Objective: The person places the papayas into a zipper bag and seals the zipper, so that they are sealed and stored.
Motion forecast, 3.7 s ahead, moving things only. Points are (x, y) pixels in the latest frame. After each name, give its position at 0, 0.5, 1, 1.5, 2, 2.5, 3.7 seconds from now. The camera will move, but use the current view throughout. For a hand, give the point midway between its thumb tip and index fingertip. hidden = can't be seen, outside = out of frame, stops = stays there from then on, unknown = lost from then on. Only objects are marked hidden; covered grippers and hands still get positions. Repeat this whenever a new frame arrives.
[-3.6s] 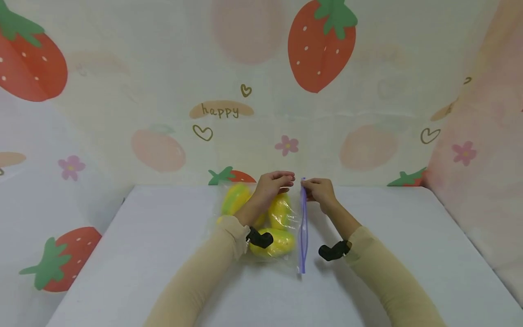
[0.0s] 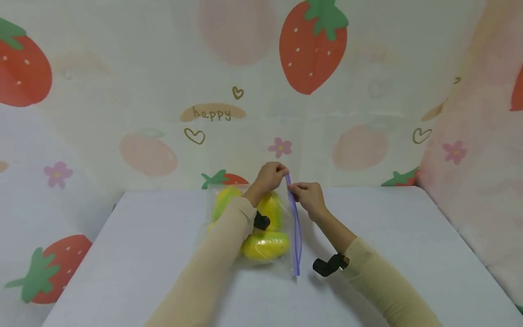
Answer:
right hand: (285, 185) (286, 184) (285, 188) (286, 217) (284, 257) (291, 257) unknown

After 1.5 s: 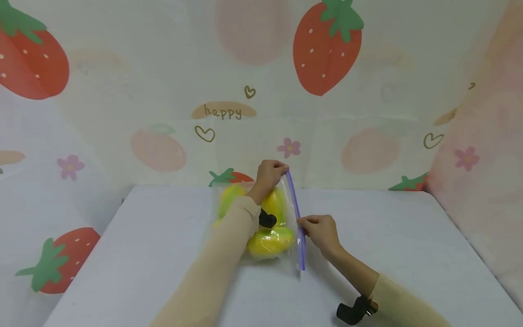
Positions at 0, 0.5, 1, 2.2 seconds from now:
right hand: (293, 218) (290, 257) (297, 257) unknown

